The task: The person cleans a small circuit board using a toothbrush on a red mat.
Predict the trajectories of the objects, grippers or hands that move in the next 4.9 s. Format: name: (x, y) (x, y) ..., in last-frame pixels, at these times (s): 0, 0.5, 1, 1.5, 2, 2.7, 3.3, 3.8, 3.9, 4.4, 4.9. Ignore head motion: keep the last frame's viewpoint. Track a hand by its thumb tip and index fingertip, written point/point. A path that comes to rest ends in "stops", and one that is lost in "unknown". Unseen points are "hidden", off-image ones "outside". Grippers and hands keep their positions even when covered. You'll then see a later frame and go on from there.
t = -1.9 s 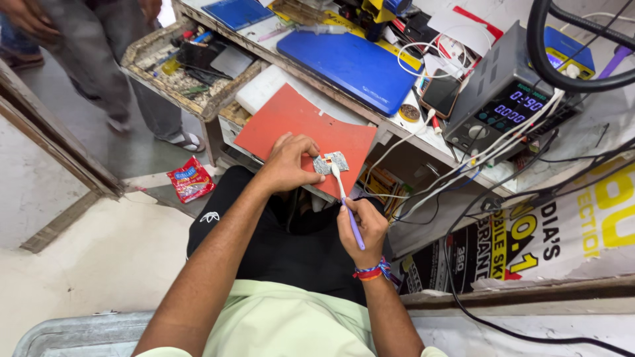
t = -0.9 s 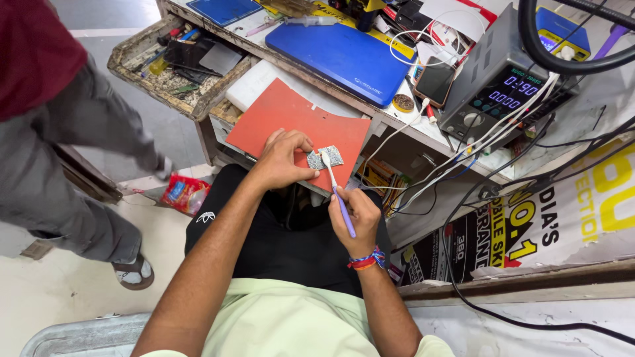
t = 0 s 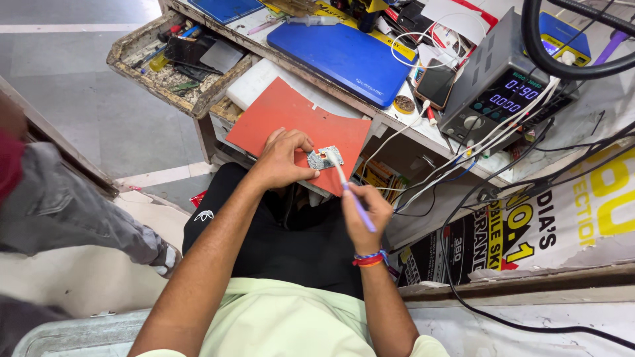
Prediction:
purple and white toothbrush: (348, 189) (364, 185) (361, 185) (343, 192) (342, 195) (339, 192) (338, 200) (368, 229) (367, 223) (341, 190) (340, 193)
small circuit board: (324, 158) (325, 159) (325, 158) (325, 158) (325, 158) (325, 158) (322, 164) (354, 195) (350, 190) (316, 157) (323, 162)
left hand: (315, 174)/(307, 154) (315, 175)/(307, 154) (315, 174)/(307, 154) (315, 174)/(307, 153) (315, 175)/(306, 153) (316, 174)/(308, 153) (312, 180)/(305, 157) (343, 209)/(337, 189) (339, 205)/(334, 184) (304, 174)/(296, 152) (311, 177)/(305, 157)
right hand: (348, 190)/(349, 187) (374, 185)/(369, 187) (375, 184)/(366, 184) (342, 192)/(345, 191) (339, 195)/(343, 195) (337, 193)/(342, 190) (335, 201)/(341, 203) (365, 231)/(369, 228) (363, 226)/(368, 222) (337, 195)/(341, 189) (339, 198)/(342, 195)

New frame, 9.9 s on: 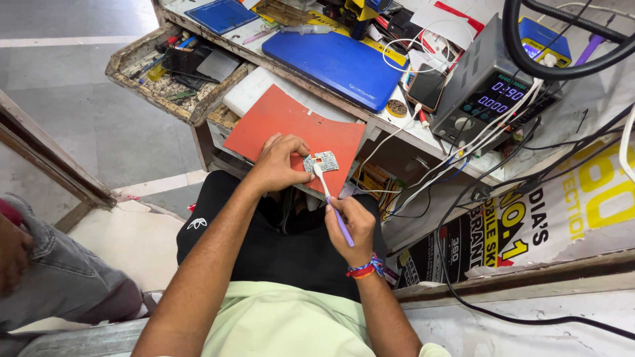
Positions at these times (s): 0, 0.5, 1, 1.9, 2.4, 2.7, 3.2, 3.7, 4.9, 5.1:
purple and white toothbrush: (331, 202) (345, 196) (332, 201) (333, 201) (335, 203) (332, 196) (332, 201) (346, 185) (342, 195) (340, 184)
right hand: (330, 206)/(332, 201) (345, 196)/(347, 194) (330, 201)/(335, 201) (332, 202)/(334, 201) (332, 202)/(338, 203) (330, 199)/(334, 197) (329, 201)/(336, 203) (343, 185)/(346, 183) (340, 195)/(345, 195) (337, 185)/(341, 182)

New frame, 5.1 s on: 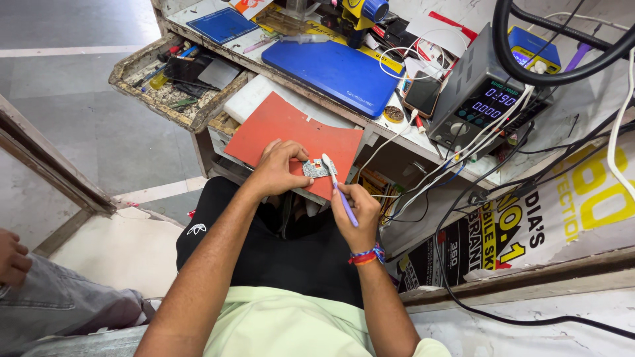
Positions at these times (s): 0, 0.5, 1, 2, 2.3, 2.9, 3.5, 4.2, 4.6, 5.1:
purple and white toothbrush: (338, 189) (341, 192) (341, 193) (338, 201) (327, 206) (323, 200) (327, 199) stops
right hand: (336, 190)/(339, 187) (338, 193)/(342, 191) (339, 194)/(343, 193) (337, 202)/(341, 199) (324, 207)/(329, 206) (321, 201)/(324, 199) (324, 202)/(328, 199) (330, 204)/(334, 201) stops

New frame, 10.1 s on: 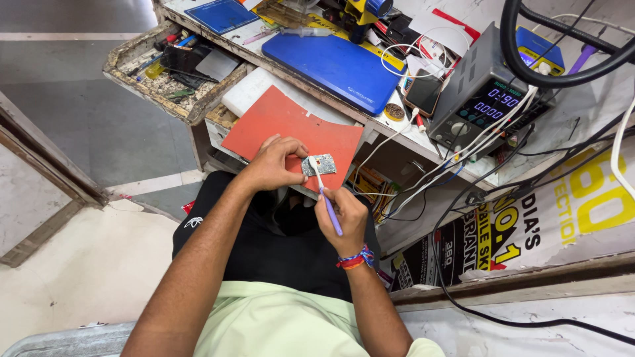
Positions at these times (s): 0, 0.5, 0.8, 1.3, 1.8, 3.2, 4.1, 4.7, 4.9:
purple and white toothbrush: (323, 194) (337, 201) (336, 200) (330, 204) (340, 199) (333, 202) (327, 203) (336, 200) (354, 195)
right hand: (321, 196)/(326, 194) (336, 202)/(339, 201) (335, 202)/(337, 200) (329, 205)/(332, 204) (339, 199)/(341, 200) (332, 203)/(334, 201) (325, 204)/(329, 204) (335, 203)/(337, 202) (362, 197)/(359, 200)

